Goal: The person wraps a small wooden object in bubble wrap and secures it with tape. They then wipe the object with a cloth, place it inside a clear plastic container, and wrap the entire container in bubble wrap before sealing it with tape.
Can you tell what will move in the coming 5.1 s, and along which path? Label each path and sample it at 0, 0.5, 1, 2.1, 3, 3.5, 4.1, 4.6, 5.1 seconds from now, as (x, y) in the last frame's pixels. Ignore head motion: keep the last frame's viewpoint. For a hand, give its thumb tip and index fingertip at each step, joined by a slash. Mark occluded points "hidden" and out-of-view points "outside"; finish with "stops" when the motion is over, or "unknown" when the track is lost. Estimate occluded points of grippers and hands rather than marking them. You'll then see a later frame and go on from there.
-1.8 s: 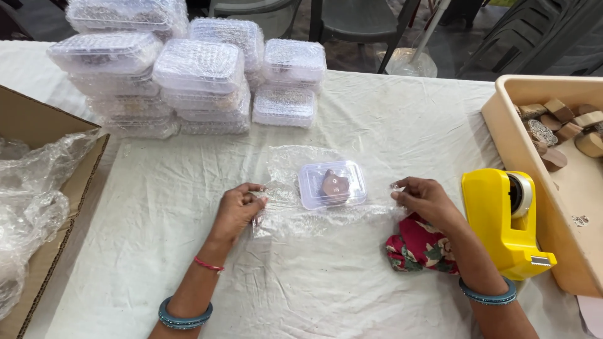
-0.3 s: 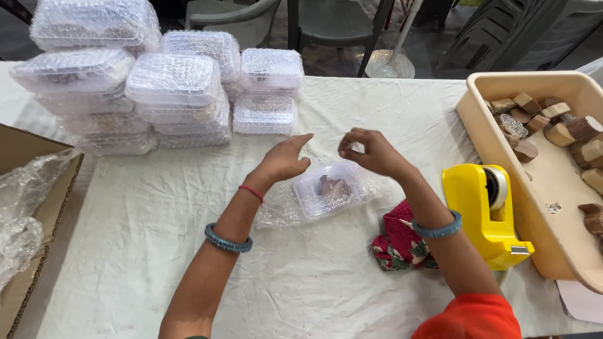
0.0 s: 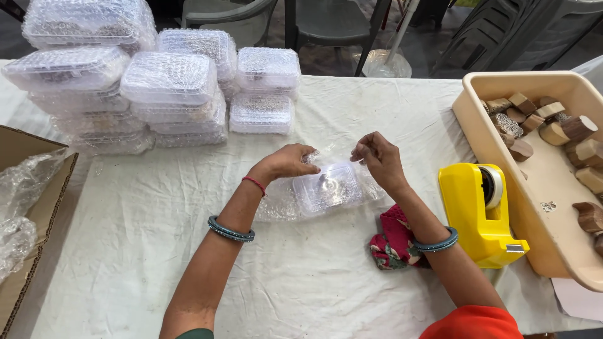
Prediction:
left hand: (318, 170)/(314, 152) (290, 191)/(298, 190) (299, 190)/(304, 189) (272, 220)/(286, 215) (311, 222)/(305, 215) (263, 204)/(256, 206) (337, 246)/(337, 212) (330, 220)/(324, 191) (331, 217)/(327, 192)
right hand: (358, 146)/(358, 147) (370, 179)/(363, 169) (347, 199)/(348, 185) (356, 200)/(357, 196) (350, 187)/(355, 184) (348, 183)/(349, 180) (348, 182)/(349, 179) (346, 182)/(352, 179) (343, 180)/(351, 167)

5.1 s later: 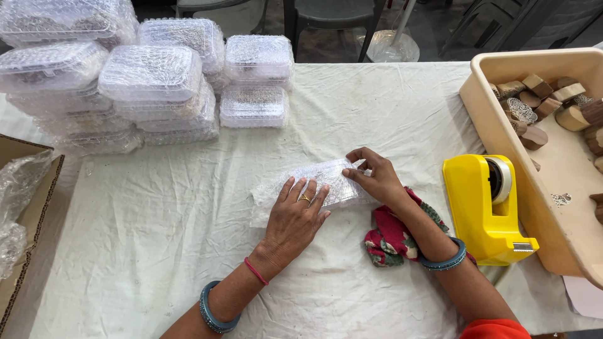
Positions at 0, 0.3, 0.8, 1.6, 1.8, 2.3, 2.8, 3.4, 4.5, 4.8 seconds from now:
left hand: (329, 212)/(325, 186) (329, 214)/(324, 186) (296, 195)/(287, 167) (260, 181)/(251, 168) (274, 197)/(268, 175) (267, 218)/(277, 197) (279, 234)/(270, 216) (286, 185)/(282, 181) (333, 223)/(332, 191) (329, 211)/(327, 183)
right hand: (342, 172)/(350, 158) (345, 173)/(350, 163) (349, 179)/(331, 171) (350, 178)/(334, 174) (349, 178)/(334, 174) (349, 177)/(335, 174) (348, 177)/(333, 174) (345, 178)/(333, 174) (344, 184)/(328, 180) (346, 177)/(340, 161)

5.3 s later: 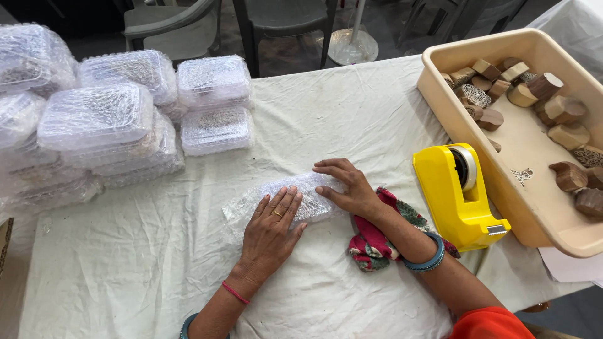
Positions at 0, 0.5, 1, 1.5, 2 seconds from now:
strip of clear tape: hidden hidden (476, 183) (479, 192) (492, 203)
right hand: (318, 188)/(314, 171) (322, 182)/(321, 174) (480, 189)/(481, 183) (487, 211)/(486, 213) (514, 231)/(517, 236)

